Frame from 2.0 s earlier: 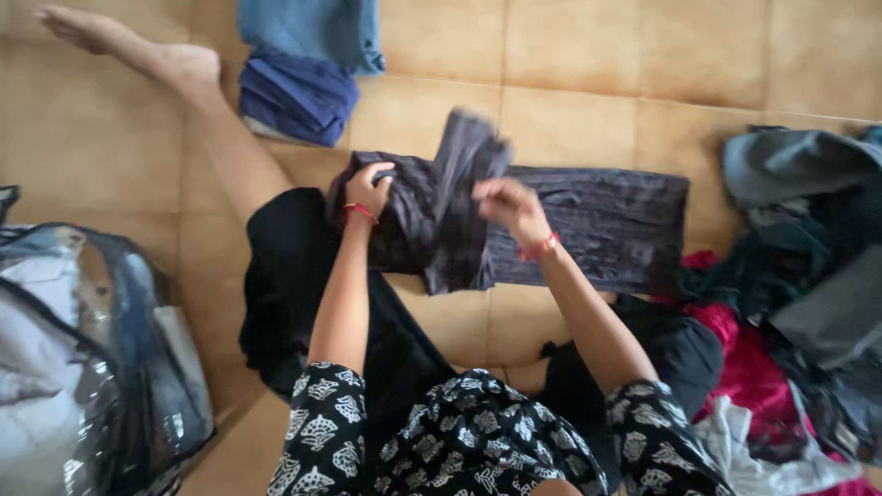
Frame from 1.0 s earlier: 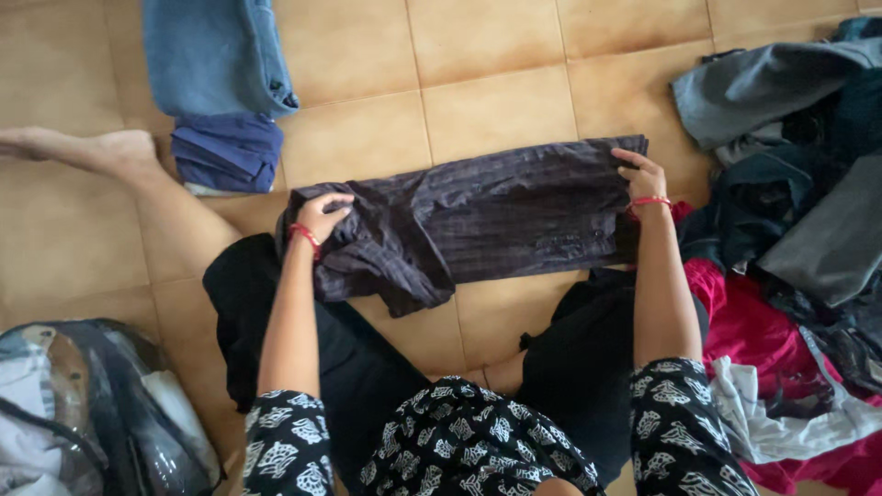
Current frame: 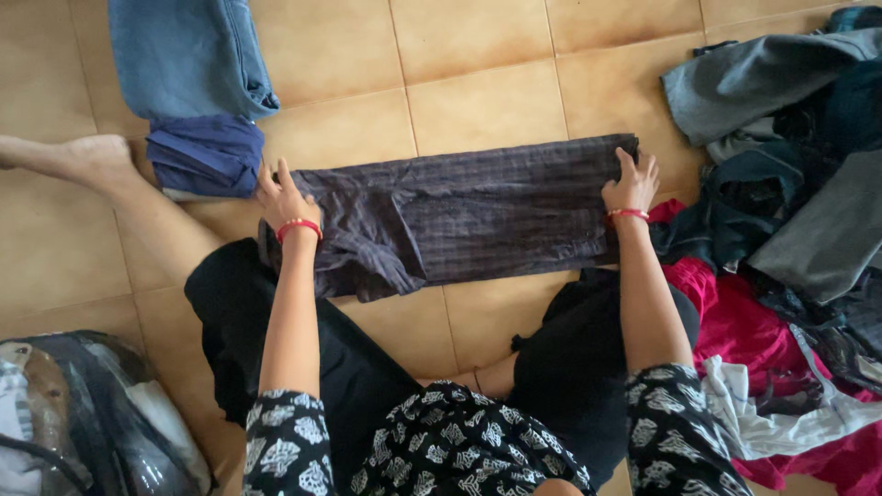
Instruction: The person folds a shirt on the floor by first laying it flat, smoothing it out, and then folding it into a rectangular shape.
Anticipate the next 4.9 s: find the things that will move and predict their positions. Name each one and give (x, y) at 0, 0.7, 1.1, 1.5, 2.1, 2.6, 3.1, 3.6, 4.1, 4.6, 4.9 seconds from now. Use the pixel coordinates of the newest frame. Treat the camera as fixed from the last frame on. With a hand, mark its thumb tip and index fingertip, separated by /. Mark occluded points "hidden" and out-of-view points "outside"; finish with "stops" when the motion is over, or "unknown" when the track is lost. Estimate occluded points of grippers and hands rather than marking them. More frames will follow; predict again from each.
dark purple plaid shirt: (455, 219) (451, 220) (458, 222) (464, 221) (464, 232) (455, 238) (453, 228) stops
left hand: (313, 191)/(291, 164) (414, 218)/(397, 176) (407, 213)/(404, 201) (405, 216)/(402, 208) (356, 224)/(343, 202) (337, 270)/(332, 249) (349, 265)/(354, 246) (340, 246)/(345, 244) (341, 256)/(346, 233) (348, 248)/(349, 245) (346, 247)/(343, 238)
right hand: (611, 180)/(616, 148) (576, 168)/(609, 136) (579, 167)/(618, 137) (575, 170)/(615, 142) (582, 174)/(587, 160) (368, 270)/(372, 231) (455, 257)/(447, 235) (580, 244)/(568, 217) (591, 249)/(621, 236) (584, 242)/(588, 238) (607, 262)/(612, 268)

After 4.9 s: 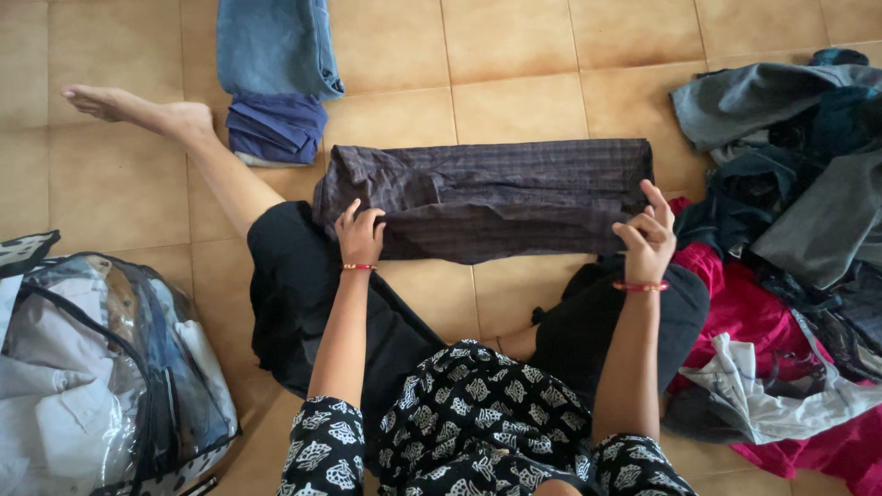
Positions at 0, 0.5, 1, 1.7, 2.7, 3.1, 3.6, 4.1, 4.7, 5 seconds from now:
dark purple plaid shirt: (487, 200) (486, 201) (485, 197) (479, 206) (477, 205) (478, 211) stops
left hand: (383, 225)/(382, 215) (369, 213)/(370, 211) (360, 190)/(360, 191) (356, 178)/(354, 177) (439, 224)/(437, 214) (434, 232)/(431, 224) (430, 240)/(428, 231) (436, 244)/(426, 234) (350, 181)/(347, 177) (343, 178)/(344, 178)
right hand: (618, 228)/(623, 235) (636, 229)/(632, 219) (650, 218)/(653, 205) (630, 186)/(631, 178) (583, 225)/(589, 204) (605, 185)/(603, 190) (585, 199)/(598, 198) (600, 181)/(599, 193) (596, 173)/(600, 190) (602, 168)/(606, 183)

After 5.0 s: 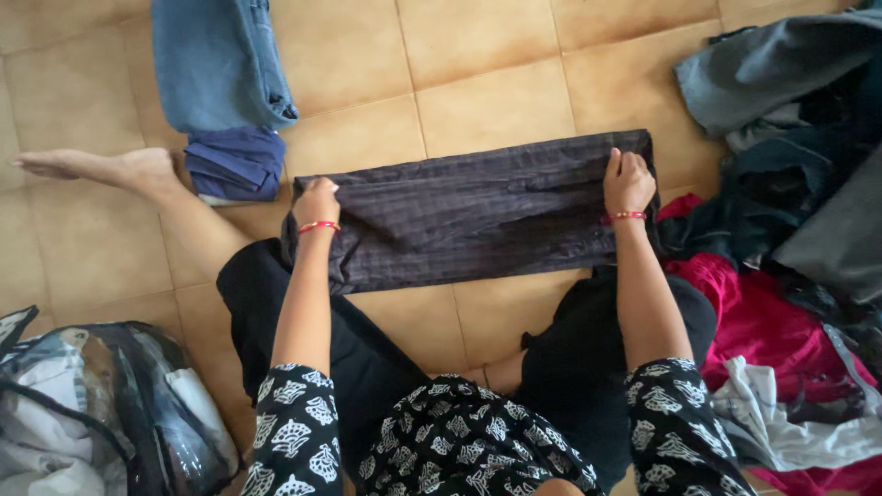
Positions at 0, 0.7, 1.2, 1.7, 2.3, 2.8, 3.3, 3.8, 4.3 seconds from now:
left hand: (327, 188)/(329, 188) (333, 181)/(333, 183) (365, 203)/(361, 189) (433, 215)/(406, 189) (436, 214)/(414, 186) (438, 213)/(418, 185) (453, 211)/(437, 183) (422, 202)/(402, 176) (323, 191)/(318, 198)
right hand: (615, 146)/(622, 164) (423, 242)/(431, 253) (530, 215)/(518, 223) (605, 157)/(609, 161) (593, 171)/(608, 157) (590, 176)/(588, 163) (601, 179)/(600, 151) (594, 171)/(594, 161) (596, 178)/(592, 163)

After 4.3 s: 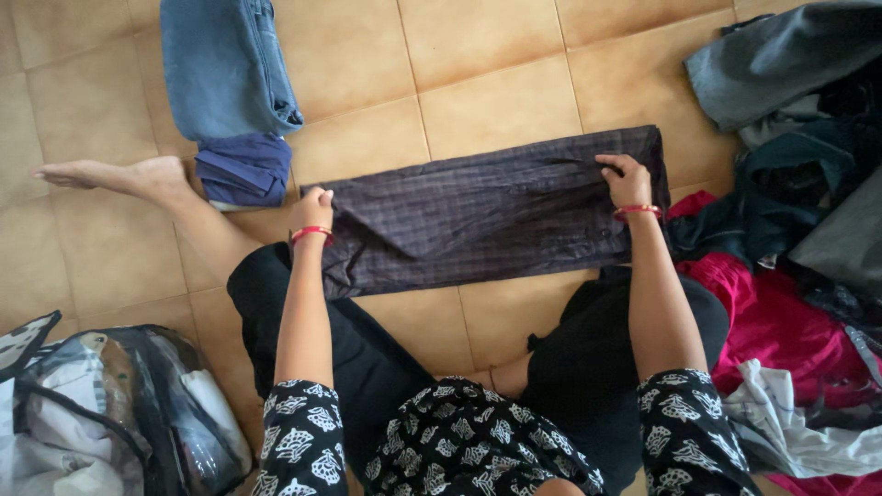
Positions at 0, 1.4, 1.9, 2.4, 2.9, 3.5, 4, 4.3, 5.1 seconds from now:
dark purple plaid shirt: (482, 216) (489, 212) (486, 210) (484, 212) (479, 210) (476, 210) (461, 219) (454, 223) (422, 229)
left hand: (329, 191)/(324, 198) (325, 194)/(325, 187) (471, 206)/(461, 176) (476, 205)/(450, 173) (391, 214)/(358, 198) (576, 256)/(576, 211) (536, 188)/(528, 175) (499, 197)/(525, 182) (440, 193)/(481, 184)
right hand: (605, 171)/(601, 156) (606, 155)/(637, 127) (604, 147)/(633, 119) (540, 176)/(563, 144) (594, 136)/(577, 135) (665, 167)/(666, 170) (603, 184)/(616, 181) (577, 194)/(581, 187) (500, 204)/(518, 171)

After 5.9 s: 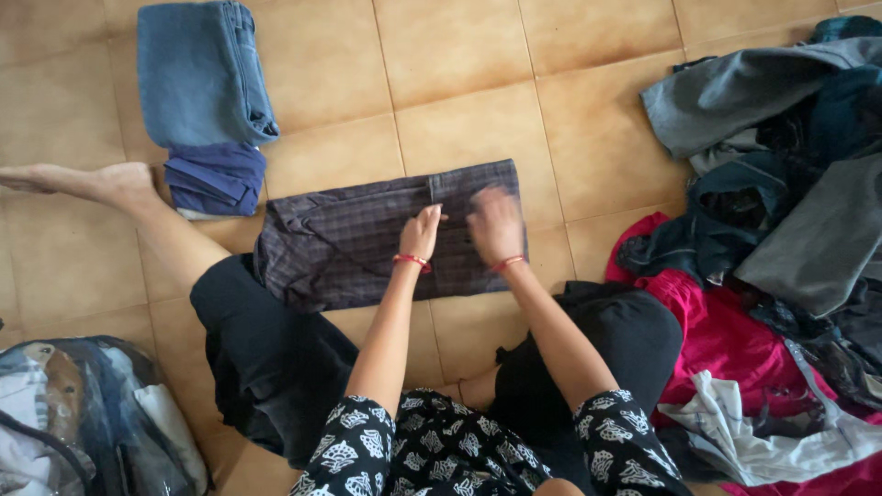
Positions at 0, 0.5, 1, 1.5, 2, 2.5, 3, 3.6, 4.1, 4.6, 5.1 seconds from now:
dark purple plaid shirt: (393, 240) (393, 243) (394, 243) (397, 240) (399, 238) (403, 238) (420, 246) (451, 234) (448, 233) (447, 228) (433, 230)
left hand: (437, 209)/(441, 207) (435, 214)/(441, 225) (448, 232)/(440, 223) (445, 243)/(445, 234) (442, 272)/(435, 268) (497, 229)/(482, 201) (475, 230)/(468, 216) (436, 231)/(461, 218) (414, 229)/(437, 211) (408, 277)/(427, 268) (400, 272)/(395, 271)
right hand: (474, 216)/(485, 195) (458, 240)/(454, 236) (480, 235)/(475, 237) (465, 231)/(456, 229) (452, 231)/(449, 222) (518, 202)/(525, 188) (486, 237)/(494, 209) (465, 236)/(480, 198) (446, 239)/(457, 203) (440, 230)/(469, 198) (511, 245)/(518, 231)

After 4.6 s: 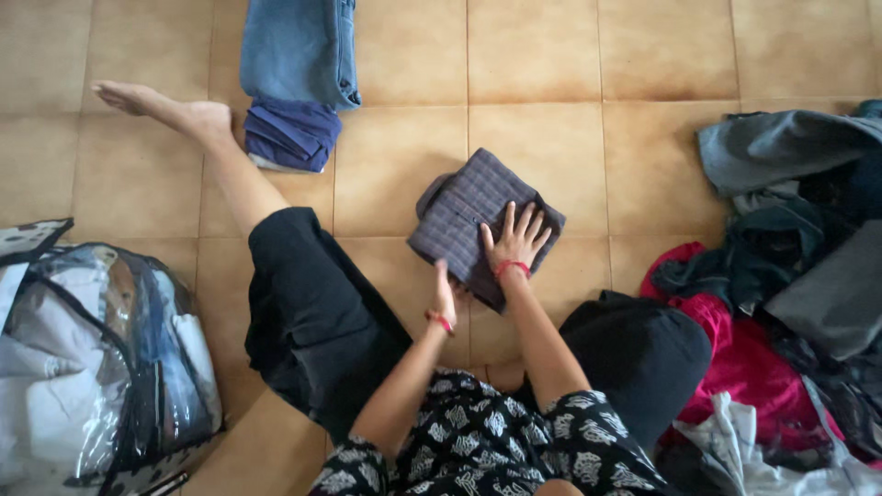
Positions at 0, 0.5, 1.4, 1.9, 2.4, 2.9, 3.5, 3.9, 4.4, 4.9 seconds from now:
dark purple plaid shirt: (485, 227) (474, 225) (477, 224) (490, 232) (491, 245) (484, 257) (498, 258) (516, 261) (505, 249) (504, 250)
left hand: (438, 266)/(453, 265) (433, 259)/(425, 260) (437, 283)/(424, 289) (490, 265)/(488, 242) (488, 229)/(473, 199) (457, 266)/(429, 243) (499, 269)/(500, 251) (416, 249)/(446, 240) (458, 250)/(449, 248) (483, 292)/(462, 284)
right hand: (481, 227)/(514, 203) (546, 253)/(553, 243) (537, 261)/(551, 270) (519, 248)/(521, 228) (497, 214)/(510, 184) (531, 261)/(555, 241) (532, 283)/(525, 261) (454, 311)/(461, 297) (570, 259)/(587, 246) (563, 245)/(576, 248)

